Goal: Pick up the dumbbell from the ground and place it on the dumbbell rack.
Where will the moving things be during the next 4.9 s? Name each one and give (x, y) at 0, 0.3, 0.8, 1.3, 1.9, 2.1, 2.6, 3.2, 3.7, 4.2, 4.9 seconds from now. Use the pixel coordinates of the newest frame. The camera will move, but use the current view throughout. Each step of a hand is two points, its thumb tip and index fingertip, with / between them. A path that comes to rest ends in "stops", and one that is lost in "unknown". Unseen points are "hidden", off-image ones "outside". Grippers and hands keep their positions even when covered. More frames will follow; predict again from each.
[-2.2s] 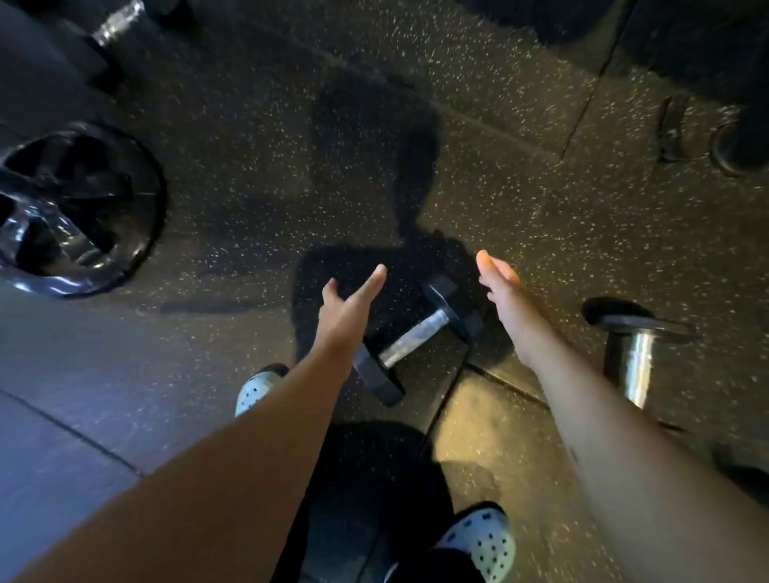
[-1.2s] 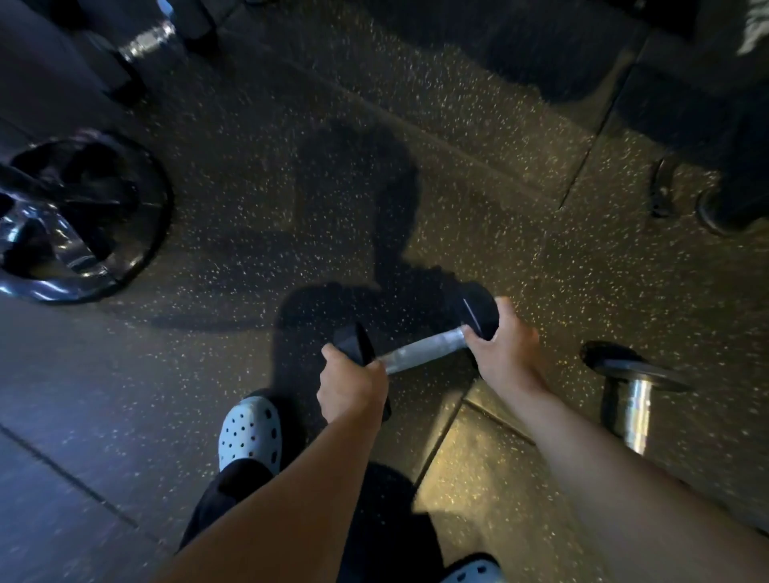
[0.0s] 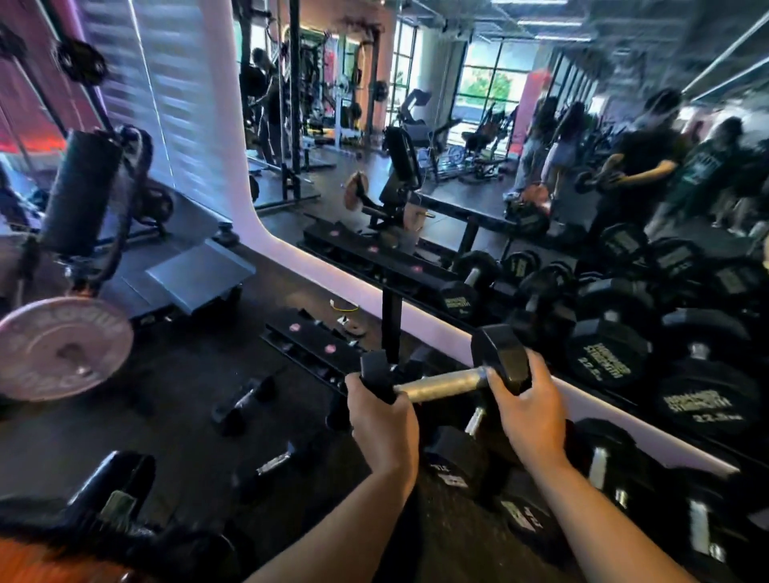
black dumbbell with thick heads: (441, 385) (437, 327) (446, 256) (425, 241) (423, 253) (419, 253) (419, 255) (421, 256) (421, 256) hidden hidden
left hand: (397, 390)/(383, 384) (407, 334)/(384, 332) (427, 269)/(403, 270) (412, 251)/(391, 254) (415, 259)/(395, 262) (413, 259)/(394, 263) (410, 249)/(391, 264) (422, 232)/(395, 240) (533, 247)/(527, 251) (733, 385)/(733, 392) outside
right hand: (489, 368)/(505, 348) (473, 306)/(481, 291) (464, 237)/(472, 225) (437, 228)/(441, 219) (432, 242)/(433, 235) (428, 241)/(429, 235) (431, 242)/(432, 236) (443, 227)/(450, 220) (565, 250)/(569, 251) outside outside

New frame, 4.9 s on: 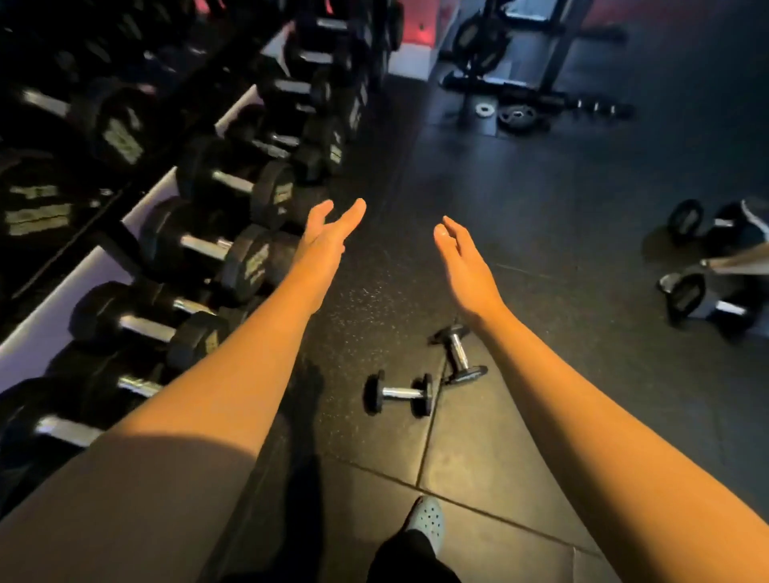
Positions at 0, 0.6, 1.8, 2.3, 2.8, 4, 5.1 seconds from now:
small black dumbbell with thin heads: (401, 393) (401, 393) (401, 357) (377, 261) (210, 271) hidden hidden
left hand: (368, 204)/(336, 204) (402, 293)/(361, 282) (378, 355)/(372, 354) (338, 268)/(325, 254) (142, 297)/(115, 288) unknown
right hand: (441, 229)/(446, 218) (452, 314)/(466, 310) (420, 353)/(424, 340) (409, 250)/(414, 231) (242, 234)/(241, 199) unknown

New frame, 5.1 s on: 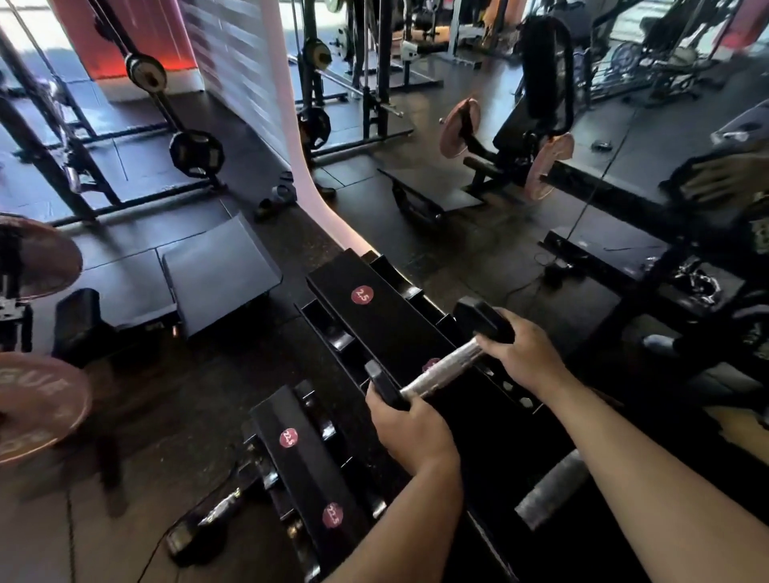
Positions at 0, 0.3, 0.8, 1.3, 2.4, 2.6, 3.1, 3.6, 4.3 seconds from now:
left hand: (408, 393)/(384, 376) (408, 387)/(381, 374) (414, 370)/(373, 377) (585, 321)/(513, 290) unknown
right hand: (478, 339)/(476, 320) (470, 335)/(470, 317) (462, 332)/(465, 310) (760, 356)/(722, 332) unknown

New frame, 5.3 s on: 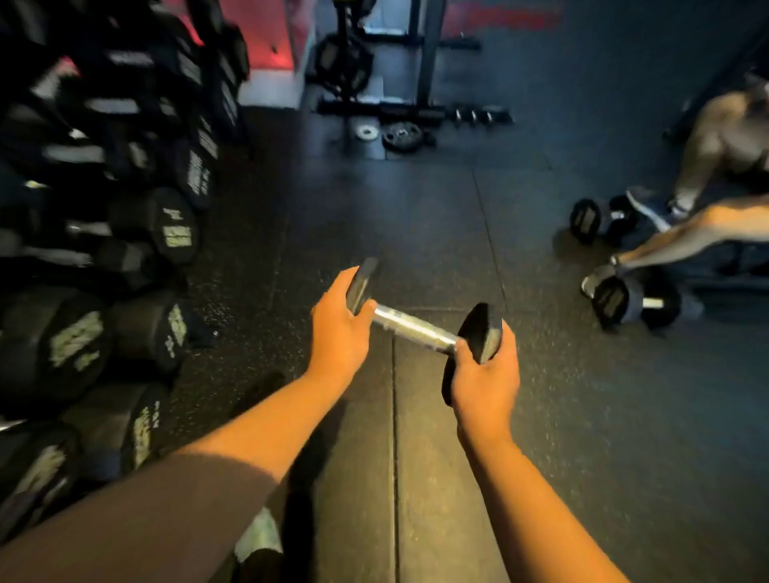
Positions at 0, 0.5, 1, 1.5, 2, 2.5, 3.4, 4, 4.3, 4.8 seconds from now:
small black dumbbell with thin heads: (416, 329) outside hidden hidden hidden hidden hidden hidden hidden hidden
left hand: (368, 301)/(357, 267) outside unknown
right hand: (458, 336)/(493, 312) outside unknown

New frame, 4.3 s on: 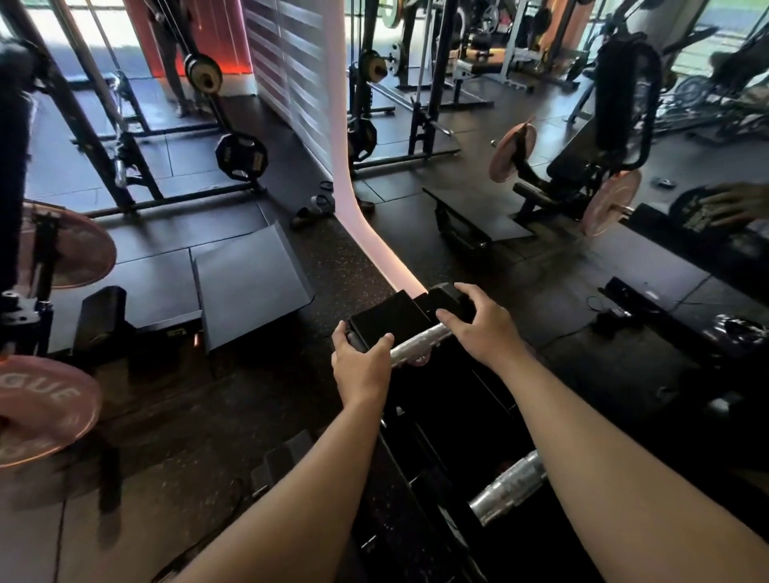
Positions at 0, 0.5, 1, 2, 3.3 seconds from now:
small black dumbbell with thin heads: (509, 487) (509, 487) (509, 487) (521, 490) (541, 512)
left hand: (388, 334)/(346, 321) (377, 349)/(349, 325) (440, 403)/(365, 398) (498, 498)/(421, 454) outside
right hand: (441, 312)/(454, 289) (447, 313)/(455, 297) (501, 350)/(511, 318) (552, 426)/(557, 405) outside/(725, 572)

